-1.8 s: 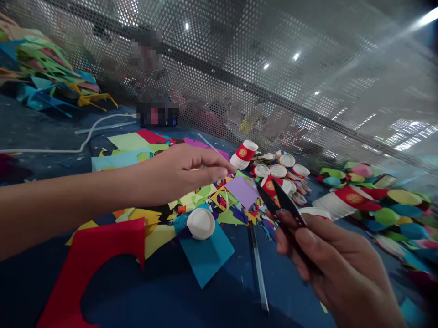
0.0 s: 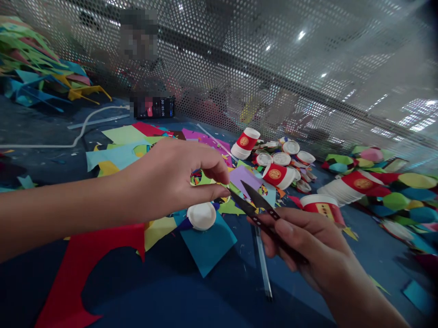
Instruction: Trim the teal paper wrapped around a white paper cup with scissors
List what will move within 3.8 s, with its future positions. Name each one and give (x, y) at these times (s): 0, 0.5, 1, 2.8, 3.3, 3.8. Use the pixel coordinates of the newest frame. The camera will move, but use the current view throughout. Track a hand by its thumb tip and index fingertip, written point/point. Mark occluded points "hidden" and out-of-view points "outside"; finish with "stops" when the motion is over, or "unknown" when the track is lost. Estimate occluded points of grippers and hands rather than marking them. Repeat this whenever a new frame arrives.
black thread snip scissors: (264, 217) (256, 215) (263, 212) (228, 207) (274, 195) (265, 196)
left hand: (230, 185)/(224, 188) (218, 186)/(210, 189) (190, 195)/(172, 198) unknown
right hand: (268, 214)/(267, 250) (259, 213)/(262, 252) (267, 210)/(259, 239) (230, 202)/(223, 219) (276, 188)/(262, 194) (263, 196)/(258, 205)

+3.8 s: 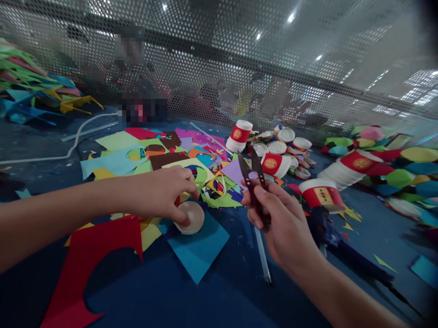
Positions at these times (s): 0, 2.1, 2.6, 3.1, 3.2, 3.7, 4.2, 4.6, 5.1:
white paper cup with teal paper: (192, 221) (222, 180) (213, 161) (202, 136) (202, 140) (203, 144) (204, 148) (197, 137) (211, 153)
black thread snip scissors: (255, 185) hidden hidden hidden (252, 216) (245, 215) (243, 220) (252, 217) (265, 214)
left hand: (189, 220)/(194, 202) (177, 177)/(178, 141) unknown

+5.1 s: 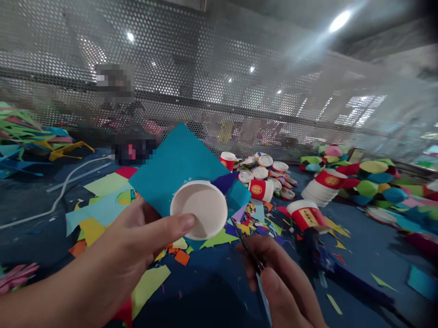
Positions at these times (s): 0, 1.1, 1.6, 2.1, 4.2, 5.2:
white paper cup with teal paper: (197, 204) (196, 221) (197, 209) (198, 196) (187, 169) (211, 222)
black thread snip scissors: (253, 255) hidden hidden hidden (246, 228) (277, 224)
left hand: (192, 207)/(163, 222) (178, 220)/(175, 200) unknown

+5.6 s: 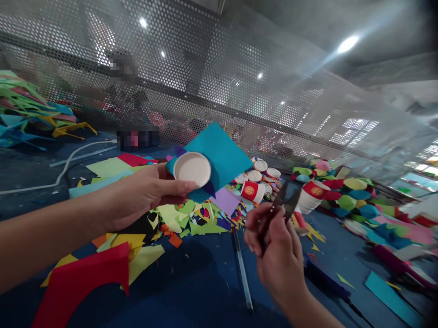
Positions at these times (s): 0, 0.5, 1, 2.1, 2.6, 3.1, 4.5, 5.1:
white paper cup with teal paper: (196, 169) (206, 187) (213, 205) (213, 210) (217, 220) (217, 222) hidden (216, 234)
black thread snip scissors: (279, 209) (239, 232) (243, 239) (243, 240) (245, 240) (245, 241) (242, 238) (241, 239)
left hand: (202, 186)/(196, 181) (211, 209)/(201, 184) (208, 230)/(203, 198) (205, 232)/(196, 196) (211, 239)/(199, 217) (210, 243)/(199, 211) unknown
right hand: (267, 212)/(254, 215) (240, 231)/(226, 243) (242, 230)/(234, 254) (241, 234)/(236, 257) (242, 237)/(239, 269) (245, 239)/(238, 274) (234, 239)/(247, 266) (235, 238)/(245, 267)

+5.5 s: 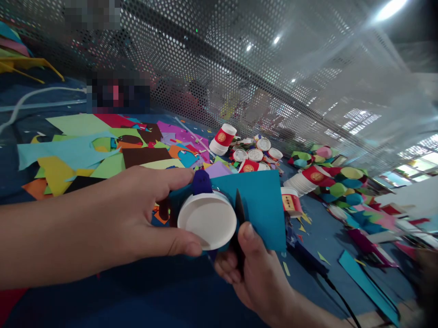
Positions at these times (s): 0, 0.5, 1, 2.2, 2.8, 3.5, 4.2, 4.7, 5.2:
white paper cup with teal paper: (211, 218) (206, 226) (205, 233) (194, 233) (191, 243) (196, 223) (196, 221) (194, 225) (191, 232)
black thread snip scissors: (240, 223) (238, 226) (239, 229) (225, 231) (227, 234) (229, 231) (225, 228) (226, 231) (221, 236)
left hand: (197, 230)/(198, 206) (204, 239)/(190, 216) (200, 250)/(192, 223) (179, 254)/(187, 228) (182, 243)/(196, 207) (193, 210)/(215, 180) (191, 208)/(203, 205) (190, 212)/(193, 196) (196, 217)/(194, 207)
right hand: (235, 226)/(234, 252) (239, 227)/(234, 267) (243, 227)/(230, 263) (224, 227)/(226, 263) (230, 230)/(224, 272) (228, 229)/(220, 253) (226, 225)/(218, 251) (226, 221)/(213, 252) (224, 228)/(214, 255)

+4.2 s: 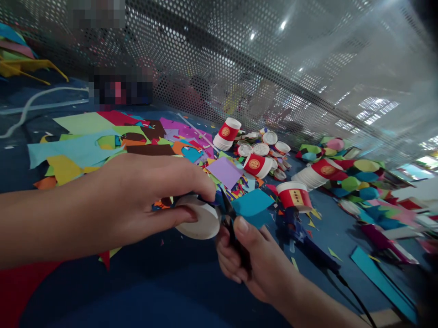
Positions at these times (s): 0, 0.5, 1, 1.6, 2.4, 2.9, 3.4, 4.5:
white paper cup with teal paper: (201, 217) (199, 220) (196, 227) (199, 224) (192, 231) (190, 236) (190, 235) (185, 227)
black thread snip scissors: (231, 223) (232, 226) (227, 232) (226, 231) (224, 223) (221, 227) (222, 226) (220, 229)
left hand: (195, 203)/(207, 200) (195, 208)/(197, 191) (201, 212)/(199, 203) (200, 210)/(197, 209) (206, 213)/(198, 207) (205, 219)/(195, 217) (204, 218)/(193, 208) (197, 211)/(187, 190)
right hand: (231, 220)/(224, 246) (232, 217)/(219, 248) (230, 224)/(220, 250) (229, 227)/(217, 251) (224, 219)/(225, 248) (221, 228)/(227, 252) (222, 221)/(229, 253) (213, 222)/(214, 250)

